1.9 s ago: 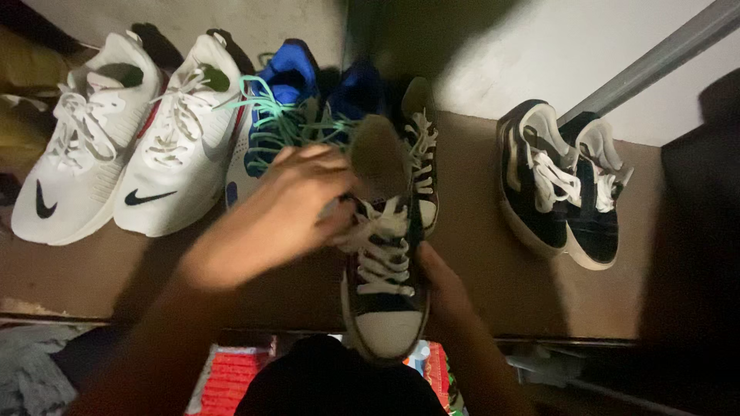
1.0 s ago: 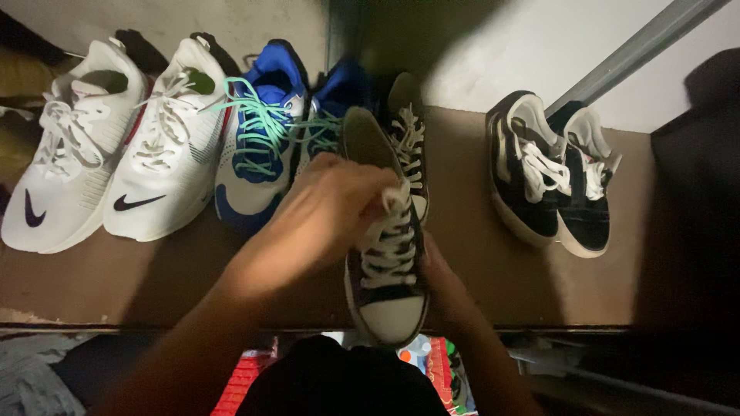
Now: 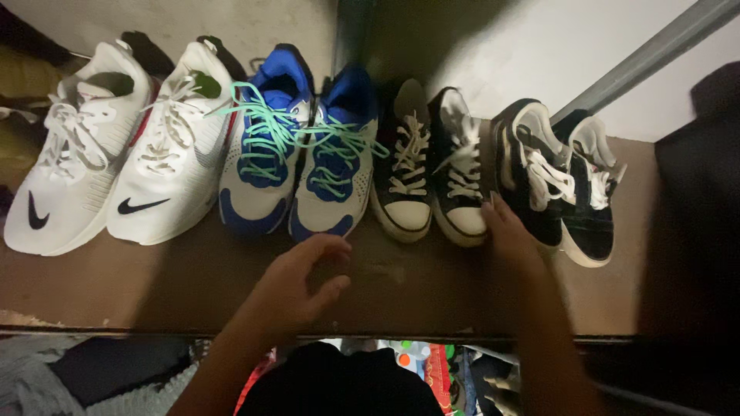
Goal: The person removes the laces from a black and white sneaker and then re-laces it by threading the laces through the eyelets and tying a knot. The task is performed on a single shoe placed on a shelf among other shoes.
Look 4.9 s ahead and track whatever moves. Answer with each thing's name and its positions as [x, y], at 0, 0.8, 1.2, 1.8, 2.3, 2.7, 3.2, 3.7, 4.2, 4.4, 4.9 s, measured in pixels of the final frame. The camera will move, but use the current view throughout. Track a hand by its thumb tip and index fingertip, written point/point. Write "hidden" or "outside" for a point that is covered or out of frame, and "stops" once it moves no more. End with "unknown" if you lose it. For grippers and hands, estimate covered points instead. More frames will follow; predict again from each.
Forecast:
black skate sneaker with white side stripe: [531, 173] [531, 173] [538, 169] [552, 169] [387, 139] [327, 135] [327, 132] [324, 148] stops
white flat shoelace: [548, 180] [548, 180] [547, 177] [558, 178] [397, 158] [336, 158] [329, 167] [388, 231] [351, 269] [341, 278] [348, 291]
left hand: [344, 284]/[343, 249] [351, 288]/[352, 252] [355, 291]/[360, 255] [352, 299]/[355, 260] [350, 248]/[329, 204] [326, 220]/[291, 168] [324, 211]/[292, 161] [283, 255]/[294, 238] [136, 273]/[147, 258] [142, 279]/[162, 249] [278, 303]/[276, 283]
right hand: [481, 205]/[481, 190] [513, 220]/[569, 203] [497, 224]/[568, 191] [501, 225]/[587, 195] [361, 232]/[429, 188] [330, 237]/[376, 183] [347, 184]/[350, 176] [511, 221]/[506, 207] [628, 247]/[634, 234] [545, 264]/[544, 253] [292, 302]/[285, 293]

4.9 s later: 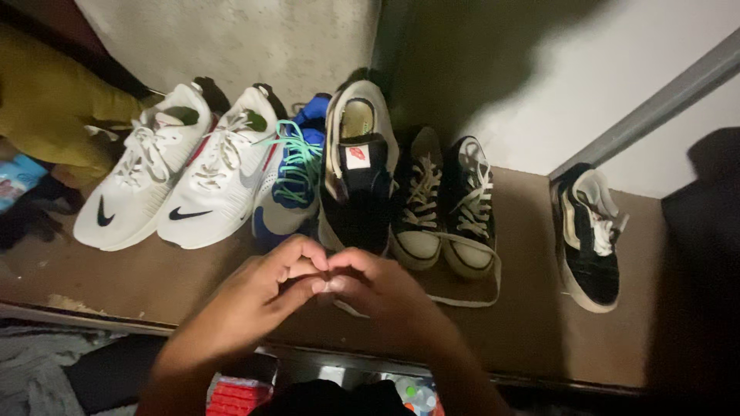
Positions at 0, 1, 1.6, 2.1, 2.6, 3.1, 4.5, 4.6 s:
white flat shoelace: [376, 281] [374, 239] [398, 262] [395, 256] [422, 265] [414, 268] [443, 272] [440, 268]
left hand: [316, 288]/[317, 270] [295, 250]/[295, 255] [395, 263]/[399, 258] [340, 255]/[337, 263] [246, 257]/[255, 261] [229, 246]/[235, 255] [351, 232]/[340, 239] [348, 229]/[347, 236]
right hand: [330, 282]/[323, 279] [474, 250]/[469, 257] [400, 272]/[404, 272] [453, 261]/[451, 263] [608, 279]/[606, 278] [591, 288]/[585, 293] [363, 245]/[377, 228] [351, 244]/[364, 223]

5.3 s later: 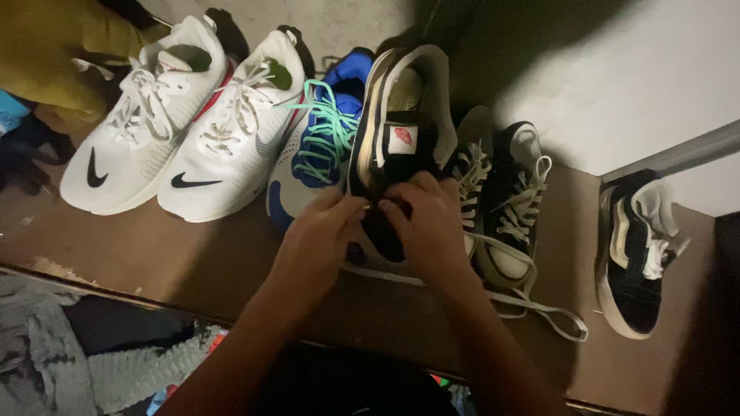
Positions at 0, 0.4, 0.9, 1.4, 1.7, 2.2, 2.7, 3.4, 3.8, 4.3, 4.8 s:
white flat shoelace: [491, 295] [451, 285] [456, 290] [433, 286] [424, 284] [420, 284] [505, 308] [444, 288] [434, 286] [433, 285] [475, 296]
left hand: [357, 216]/[362, 204] [367, 204]/[366, 197] [364, 183]/[362, 173] [360, 183]/[360, 177] [357, 188]/[357, 180] [358, 194]/[354, 186] [378, 176]/[379, 164] [374, 224]/[354, 211] [353, 232]/[350, 224] [356, 226]/[346, 229] [359, 235]/[360, 209]
right hand: [389, 208]/[391, 200] [403, 189]/[408, 187] [388, 182]/[388, 182] [384, 189]/[373, 180] [380, 192]/[371, 183] [379, 192]/[372, 181] [396, 185]/[393, 180] [429, 185]/[427, 178] [398, 195]/[395, 182] [399, 200]/[402, 187] [381, 255]/[383, 247]

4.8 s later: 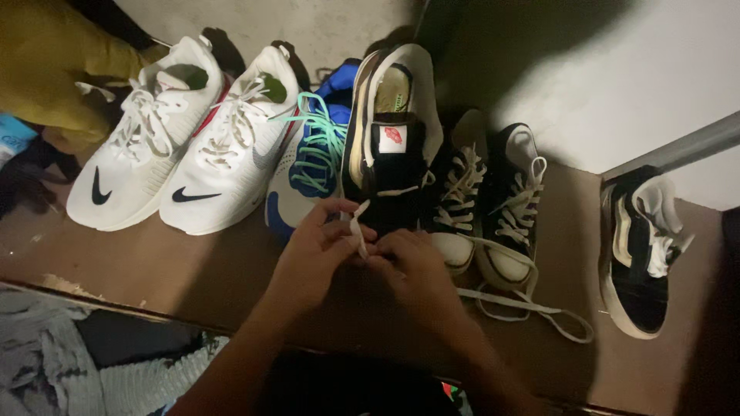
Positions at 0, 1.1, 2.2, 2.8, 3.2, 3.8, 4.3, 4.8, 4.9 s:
white flat shoelace: [468, 294] [435, 289] [433, 284] [418, 241] [419, 239] [412, 240] [407, 240] [398, 205] [400, 204]
left hand: [352, 237]/[353, 211] [358, 213]/[353, 215] [354, 178]/[361, 162] [374, 183]/[367, 183] [367, 182]/[377, 168] [358, 198]/[364, 184] [364, 199]/[366, 183] stops
right hand: [375, 255]/[377, 248] [390, 194]/[390, 193] [381, 191]/[374, 182] [554, 24]/[546, 19] [452, 125]/[447, 108] [399, 150]/[392, 151] [415, 138]/[430, 133] [409, 206]/[414, 201] [412, 202]/[416, 195]

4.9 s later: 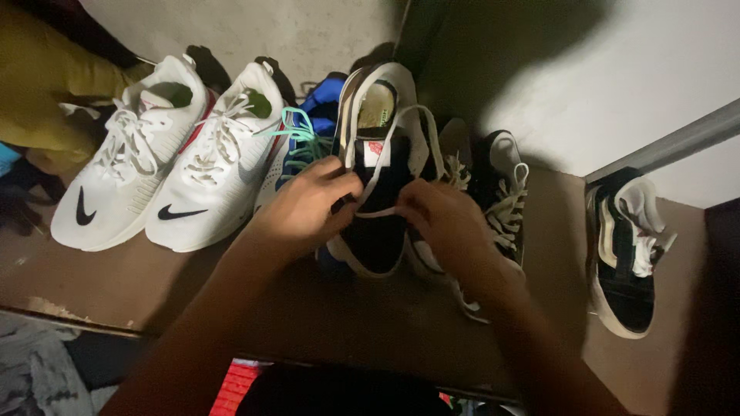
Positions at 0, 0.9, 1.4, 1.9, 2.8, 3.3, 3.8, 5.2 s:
black skate sneaker with white side stripe: [375, 169] [379, 170] [377, 168] [376, 165] [379, 170] [381, 167] [386, 147] [369, 158]
white flat shoelace: [387, 213] [420, 223] [465, 260] [439, 276] [405, 240] [400, 236] [405, 206] [425, 168]
left hand: [352, 210]/[355, 195] [392, 204]/[384, 200] [401, 215]/[388, 207] [395, 212]/[385, 209] [382, 219]/[385, 219] [390, 217]/[394, 209] [397, 162]/[399, 155] [393, 220]/[385, 209]
right hand: [399, 211]/[404, 204] [442, 224]/[440, 218] [575, 302]/[572, 307] [496, 256]/[492, 242] [412, 230]/[417, 228] [408, 224]/[415, 223] [420, 203]/[424, 179] [467, 30]/[469, 11]

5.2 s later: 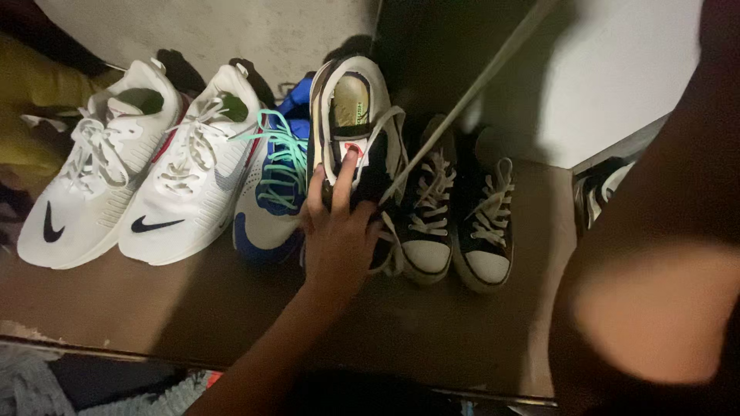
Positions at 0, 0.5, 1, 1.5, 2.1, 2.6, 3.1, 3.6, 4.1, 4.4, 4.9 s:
black skate sneaker with white side stripe: [351, 164] [349, 165] [360, 170] [360, 171] [366, 177] stops
white flat shoelace: [405, 173] [382, 191] [388, 180] [403, 160] [387, 176] [380, 181] [388, 212] [386, 227] [386, 222] [388, 224] [394, 218]
left hand: [378, 225]/[369, 215] [376, 226]/[375, 202] [369, 233]/[364, 223] [367, 232]/[362, 225] [343, 232]/[344, 218] [340, 223]/[340, 211] [341, 223]/[343, 211] [371, 242]/[361, 228] [373, 242]/[371, 238] [377, 233]/[373, 231] [380, 209]/[378, 204]
right hand: [439, 35]/[440, 17] [383, 186]/[380, 174] [411, 143]/[403, 147] [438, 63]/[422, 55] [396, 212]/[383, 202] [401, 205]/[386, 198] [385, 238]/[384, 227] [390, 238]/[395, 235] [387, 234]/[392, 231] [387, 234]/[390, 233] [394, 231]/[383, 234]

